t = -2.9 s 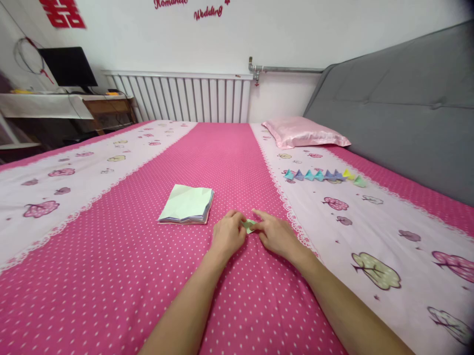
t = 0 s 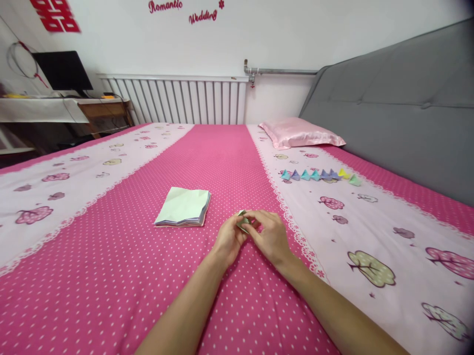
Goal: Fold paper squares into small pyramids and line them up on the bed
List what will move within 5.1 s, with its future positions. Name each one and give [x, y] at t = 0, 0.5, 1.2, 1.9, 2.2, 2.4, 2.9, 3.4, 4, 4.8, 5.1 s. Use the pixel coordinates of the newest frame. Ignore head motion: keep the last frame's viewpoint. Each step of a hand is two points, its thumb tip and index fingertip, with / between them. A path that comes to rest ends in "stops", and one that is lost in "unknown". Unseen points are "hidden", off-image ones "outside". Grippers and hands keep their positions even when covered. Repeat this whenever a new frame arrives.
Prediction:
green paper pyramid: [243, 220] [245, 224] [244, 222] [249, 220] [249, 224] [247, 222] [237, 219] [240, 219] [255, 231] [254, 234] [255, 235]
left hand: [245, 218]/[249, 215] [249, 215]/[255, 218] [249, 215]/[252, 216] [252, 216]/[258, 214] [248, 215]/[256, 213] [243, 212]/[251, 212] [228, 205]/[243, 209] [231, 206]/[242, 212] [252, 227]/[256, 223] [252, 231]/[256, 237] [249, 230]/[253, 237]
right hand: [245, 223]/[242, 217] [247, 223]/[245, 220] [248, 227]/[244, 224] [254, 221]/[256, 230] [253, 222]/[254, 229] [244, 224]/[249, 222] [245, 228]/[243, 225] [248, 225]/[247, 226] [257, 221]/[256, 221] [260, 229]/[260, 233] [260, 229]/[256, 227]

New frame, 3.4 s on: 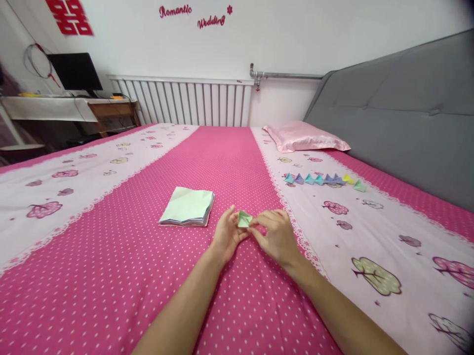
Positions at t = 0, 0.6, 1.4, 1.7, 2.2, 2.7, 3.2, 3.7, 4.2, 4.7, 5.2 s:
green paper pyramid: [244, 220] [258, 232] [257, 236] [258, 237] [261, 231] [255, 226] [333, 190] [364, 192] [355, 184] [354, 182] [350, 185]
left hand: [236, 207]/[246, 214] [256, 228]/[259, 225] [255, 232]/[259, 239] [253, 231]/[257, 238] [256, 230]/[258, 228] [238, 218]/[242, 213] [244, 218]/[242, 216] [245, 218]/[243, 217] [246, 219]/[242, 216] stops
right hand: [252, 226]/[250, 227] [261, 223]/[259, 223] [263, 231]/[263, 235] [263, 231]/[259, 229] [264, 237]/[262, 226] [270, 230]/[266, 229] [351, 198]/[344, 195] [366, 206]/[369, 200] [361, 191]/[359, 188] [366, 186]/[360, 182] [365, 187]/[374, 180]

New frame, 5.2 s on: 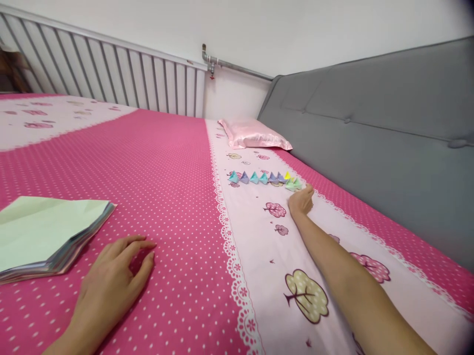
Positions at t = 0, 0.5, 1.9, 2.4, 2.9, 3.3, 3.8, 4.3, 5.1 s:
right hand: [301, 191]/[308, 184] [301, 224]/[310, 217] unknown

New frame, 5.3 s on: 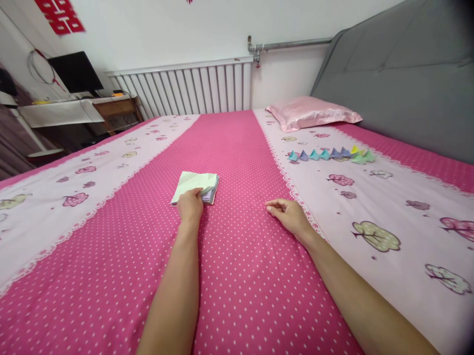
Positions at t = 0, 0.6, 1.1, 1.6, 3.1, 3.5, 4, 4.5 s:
light green paper square: [195, 185] [260, 213] [262, 215] [261, 212] [254, 228] [266, 222] [271, 220] [267, 215]
left hand: [198, 192]/[201, 188] [298, 236]/[284, 239] [267, 220]/[259, 203] [264, 225]/[262, 205] [243, 216]/[244, 215] [238, 196]/[239, 190] [276, 224]/[273, 207] [271, 228]/[269, 207]
right hand: [268, 208]/[265, 205] [273, 203]/[277, 195] [277, 193]/[282, 175] [248, 211]/[252, 198] [281, 190]/[271, 193] [271, 204]/[268, 199] [278, 211]/[284, 199] [255, 214]/[254, 197]

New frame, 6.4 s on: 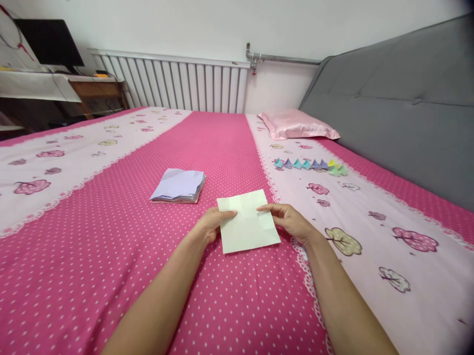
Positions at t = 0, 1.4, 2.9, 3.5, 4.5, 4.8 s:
light green paper square: [247, 222] [249, 201] [233, 206] [236, 217] [238, 216] [242, 209]
left hand: [241, 213]/[238, 210] [226, 189]/[242, 194] [241, 203]/[241, 202] [221, 191]/[226, 197] [237, 204]/[242, 204] [238, 205]/[246, 205]
right hand: [264, 217]/[256, 207] [262, 203]/[261, 204] [246, 215]/[243, 213] [244, 222]/[248, 224] [249, 216]/[241, 207] [247, 217]/[242, 212]

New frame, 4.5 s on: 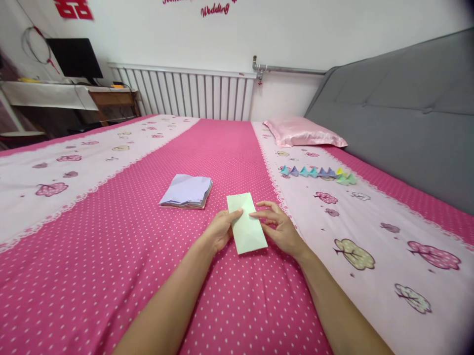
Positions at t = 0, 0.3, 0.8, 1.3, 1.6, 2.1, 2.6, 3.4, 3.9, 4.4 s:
light green paper square: [247, 223] [250, 216] [254, 208] [262, 228] [264, 226] [265, 225] [265, 222] [266, 219] [266, 219] [255, 208]
left hand: [245, 211]/[250, 211] [247, 212]/[254, 212] [259, 217]/[262, 216] [262, 234]/[266, 239] [262, 222]/[262, 231] [260, 217]/[262, 227] [261, 220]/[260, 217] [268, 237]/[262, 233] [265, 229]/[264, 225] [253, 214]/[250, 219]
right hand: [258, 223]/[250, 214] [255, 224]/[250, 219] [257, 216]/[252, 220] [261, 216]/[262, 202] [265, 211]/[264, 212] [263, 212]/[263, 217] [272, 205]/[269, 216] [276, 205]/[272, 216] [275, 204]/[272, 215] [265, 212]/[270, 196]

